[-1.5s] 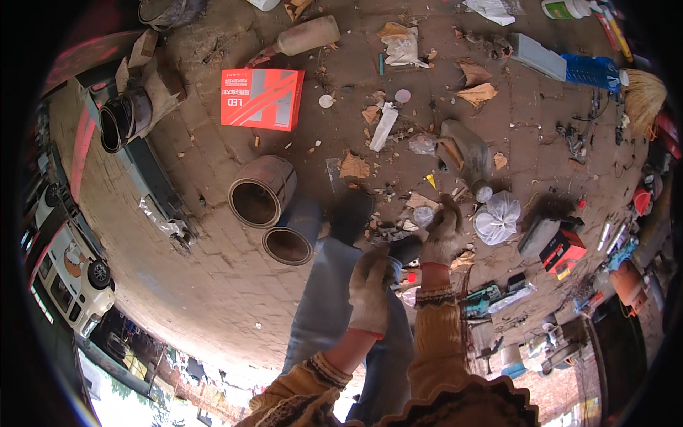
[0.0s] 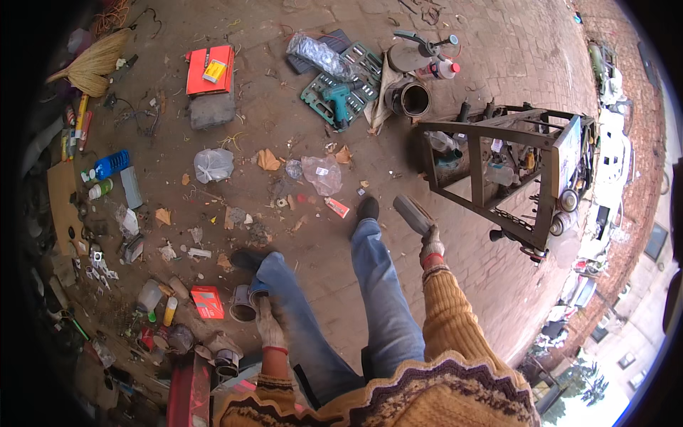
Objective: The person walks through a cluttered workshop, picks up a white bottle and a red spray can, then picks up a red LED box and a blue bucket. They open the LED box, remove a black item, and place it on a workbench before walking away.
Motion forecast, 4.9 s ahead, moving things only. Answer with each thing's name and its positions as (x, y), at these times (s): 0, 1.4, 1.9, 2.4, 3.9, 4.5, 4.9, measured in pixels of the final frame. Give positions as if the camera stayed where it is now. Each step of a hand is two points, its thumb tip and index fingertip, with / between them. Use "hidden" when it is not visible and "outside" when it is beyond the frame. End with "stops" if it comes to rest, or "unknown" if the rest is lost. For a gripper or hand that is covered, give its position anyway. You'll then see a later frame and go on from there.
grimy grey bottle: (413, 215) (448, 177) (447, 174) (445, 176) (452, 178) stops
left hand: (263, 296)/(270, 301) (334, 280)/(340, 280) (333, 281)/(339, 282) (339, 278)/(346, 280) (348, 247)/(350, 244) (330, 240)/(331, 239) (341, 226)/(342, 227)
right hand: (431, 222)/(422, 234) (457, 187)/(449, 197) (443, 185)/(451, 177) (449, 175)/(459, 171) (411, 226)/(413, 226) (447, 194)/(446, 194) (449, 180)/(450, 180)

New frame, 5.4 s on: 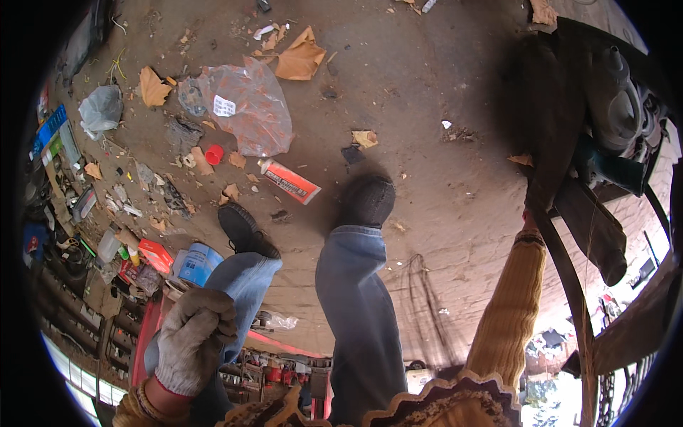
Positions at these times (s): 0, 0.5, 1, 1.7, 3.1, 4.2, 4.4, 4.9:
dark grinding disc: hidden hidden hidden hidden (161, 306) (197, 239) (196, 243) (192, 257)
small metal parts: hidden hidden (418, 176) (573, 69) hidden hidden hidden hidden
left hand: (209, 315)/(219, 306) (195, 329)/(206, 323) (241, 309)/(252, 298) (240, 358)/(246, 344) (186, 402)/(184, 391) (232, 339)/(232, 330) (217, 337)/(218, 328) (220, 337)/(220, 325)
right hand: (549, 165)/(551, 166) (525, 179)/(528, 180) (482, 169)/(444, 116) (597, 37)/(595, 32) (170, 317)/(182, 310) (200, 259)/(200, 254) (201, 242)/(202, 239) (177, 293)/(170, 287)

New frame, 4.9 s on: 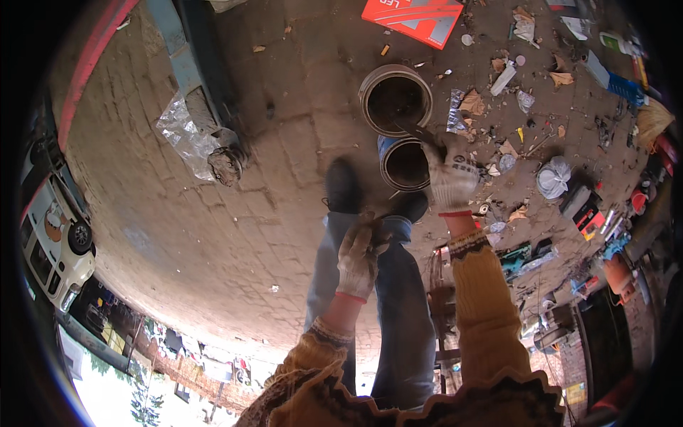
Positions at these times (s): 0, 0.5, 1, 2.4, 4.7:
blue paint can: (404, 161) (404, 161) (404, 161) (404, 161) (410, 201)
dark grinding disc: (418, 133) (497, 153) stops
left hand: (366, 231)/(371, 217) (374, 286)/(435, 264) (429, 351)/(441, 319) (260, 307)/(263, 282) (376, 120)/(368, 126)
right hand: (426, 146)/(438, 136) (480, 277)/(500, 257) (437, 360)/(461, 332) (440, 262)/(443, 259) (430, 231)/(431, 225)

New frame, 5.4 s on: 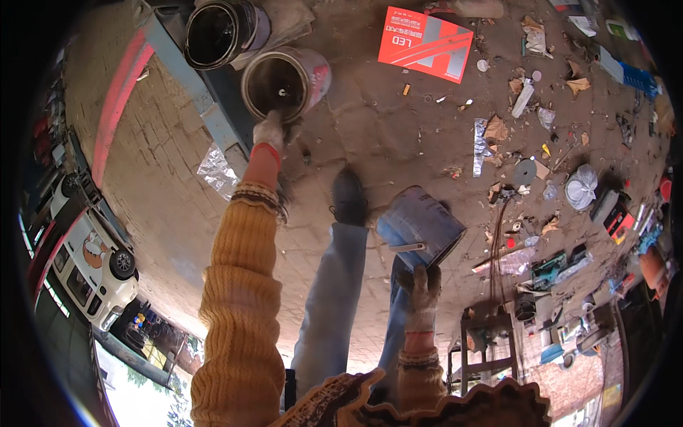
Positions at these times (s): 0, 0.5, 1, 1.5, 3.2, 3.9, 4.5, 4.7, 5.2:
red LED box: (425, 44) (425, 44) (425, 44) (425, 44) (445, 82) (423, 179) (425, 204) (437, 240) (339, 421)
blue paint can: (420, 228) (447, 214) (473, 210) (450, 204) (535, 123) (487, 203) (470, 239) (467, 269) (495, 422)
left hand: (285, 112)/(290, 115) (399, 128)/(394, 117) (426, 100)/(411, 97) (295, 96)/(280, 93) (427, 92)/(405, 82) (413, 190)/(401, 180) (415, 213)/(393, 192) (419, 252)/(414, 225) (337, 411)/(304, 395)
right hand: (421, 269)/(423, 259) (429, 255)/(438, 247) (460, 254)/(454, 249) (445, 249)/(445, 245) (503, 148)/(514, 147) (464, 216)/(469, 213) (447, 249)/(452, 247) (449, 282)/(458, 275) (473, 384)/(493, 374)

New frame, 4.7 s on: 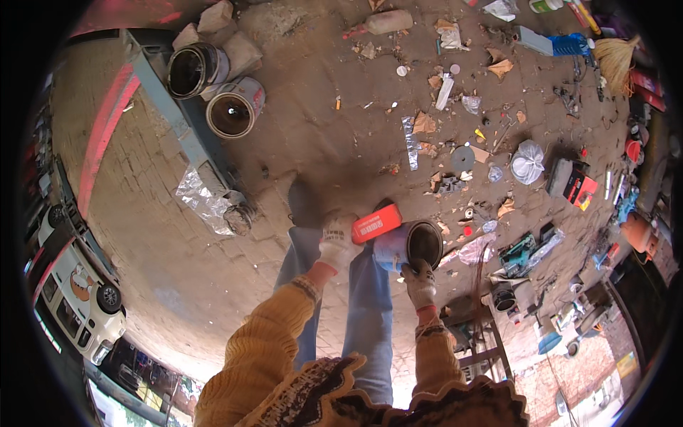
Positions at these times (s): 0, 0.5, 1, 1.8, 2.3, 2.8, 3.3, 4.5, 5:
red LED box: (376, 223) (286, 374) (218, 403) (195, 403) (183, 397) (137, 371) (109, 345) (93, 304) (85, 290)
blue paint can: (410, 247) (448, 307) (341, 348) (139, 293) (118, 322) (99, 296) (82, 269) (82, 251) (81, 239)
left hand: (364, 238)/(356, 215) (292, 382)/(260, 363) (229, 406)/(225, 393) (207, 409)/(206, 401) (192, 403)/(192, 396) (144, 376)/(144, 371) (115, 350)/(116, 346) (93, 310)/(94, 308) (83, 298)/(87, 296)
right hand: (403, 268)/(411, 261) (428, 349)/(445, 334) (335, 376)/(369, 343) (132, 310)/(133, 295) (115, 336)/(113, 325) (94, 306)/(93, 297) (79, 277)/(80, 270) (80, 255)/(80, 252) (83, 245)/(81, 241)

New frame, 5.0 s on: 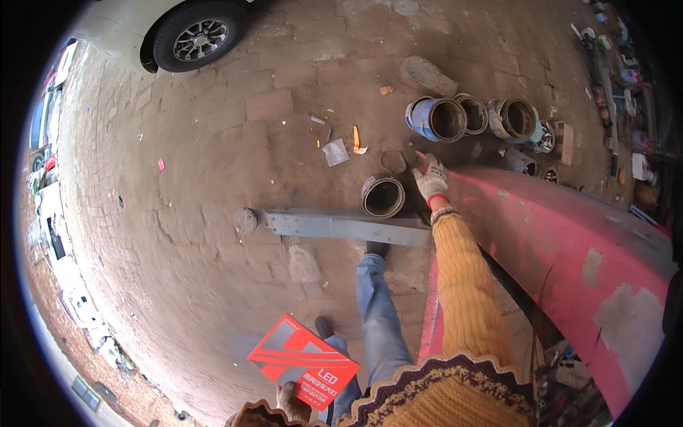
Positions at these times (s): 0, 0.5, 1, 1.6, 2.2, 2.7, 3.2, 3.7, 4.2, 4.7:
red LED box: (303, 361) (297, 377) outside (180, 426) (139, 384) (120, 373) (130, 369) (139, 366) (143, 381) (158, 397)
black foam insert: hidden hidden hidden hidden hidden (125, 356) (121, 343) (132, 362) (133, 374) (148, 389)
left hand: (290, 385)/(286, 370) (288, 393)/(283, 377) outside/(234, 421) outside (133, 400)/(131, 395) (137, 404)/(132, 397) (164, 411)/(156, 406) (141, 380)/(155, 375) (143, 387)/(154, 386) (156, 404)/(165, 403)
right hand: (413, 170)/(427, 155) (302, 374)/(310, 350) outside (155, 408)/(163, 397) (121, 359)/(126, 346) (112, 351)/(118, 342) (128, 349)/(127, 337) (146, 366)/(135, 354) (135, 369)/(122, 366) (149, 384)/(140, 383)

